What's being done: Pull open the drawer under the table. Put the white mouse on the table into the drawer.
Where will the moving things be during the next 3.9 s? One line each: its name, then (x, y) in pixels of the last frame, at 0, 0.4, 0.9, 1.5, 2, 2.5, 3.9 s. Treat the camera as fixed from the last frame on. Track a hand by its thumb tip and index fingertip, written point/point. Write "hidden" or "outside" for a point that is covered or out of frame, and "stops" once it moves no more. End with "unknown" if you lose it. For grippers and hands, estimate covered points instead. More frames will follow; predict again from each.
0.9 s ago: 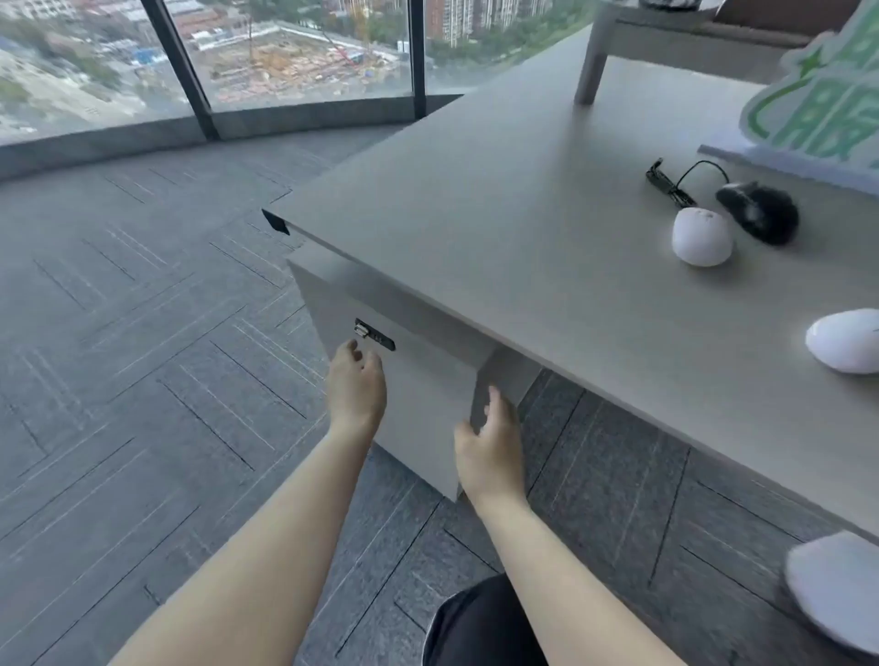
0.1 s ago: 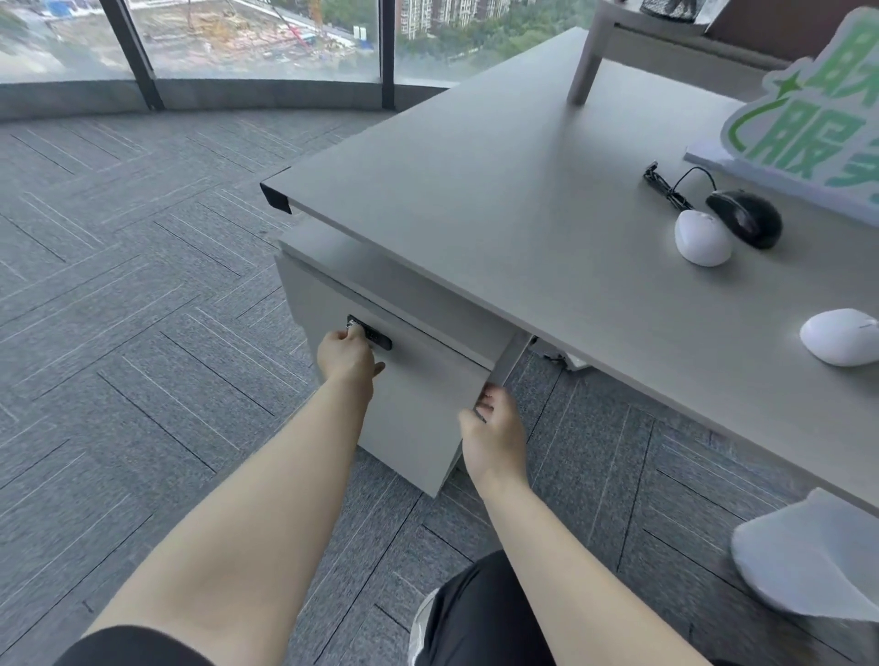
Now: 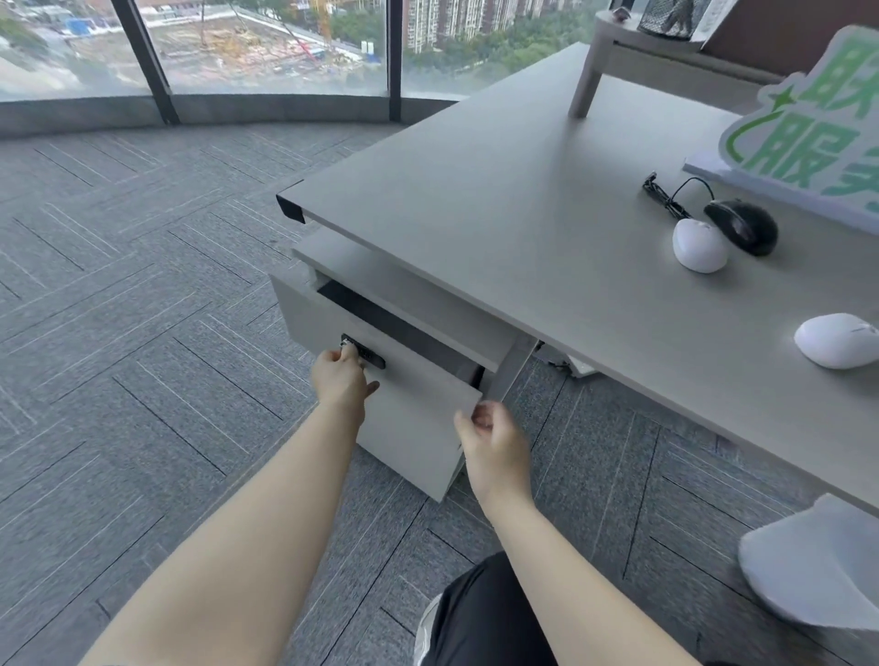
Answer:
grey top drawer: (382, 357) (330, 406) (306, 421) (324, 439) stops
white wireless mouse: (700, 244) (700, 244) (700, 244) (700, 244) (700, 244) (703, 251) (331, 332)
white wireless mouse: (838, 341) (838, 341) (838, 341) (838, 341) (838, 341) (822, 333) (386, 382)
left hand: (349, 350)/(357, 357) (228, 466)/(239, 461) (133, 558)/(157, 544) (565, 324)/(566, 305) (747, 276)/(722, 224) (722, 272)/(706, 236) (342, 328)/(337, 308)
right hand: (460, 414)/(464, 415) (348, 577)/(383, 582) outside (759, 369)/(747, 339) (801, 314)/(864, 297) (795, 343)/(811, 311) (399, 357)/(395, 339)

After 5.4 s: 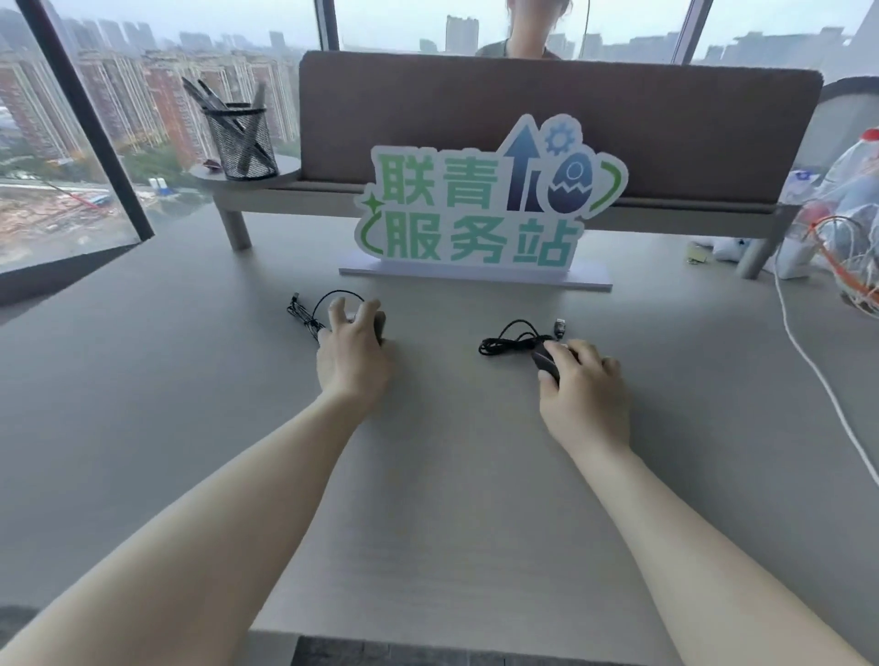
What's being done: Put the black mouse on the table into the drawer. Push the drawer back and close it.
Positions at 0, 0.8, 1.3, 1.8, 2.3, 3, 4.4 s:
grey top drawer: outside outside outside outside outside outside (108, 560)
black wired mouse: (368, 325) hidden outside outside outside outside hidden
black wired mouse: (558, 364) outside outside outside outside outside hidden
left hand: (380, 341)/(378, 307) outside outside outside outside outside outside
right hand: (548, 378)/(551, 349) outside outside outside outside outside (88, 646)/(122, 632)

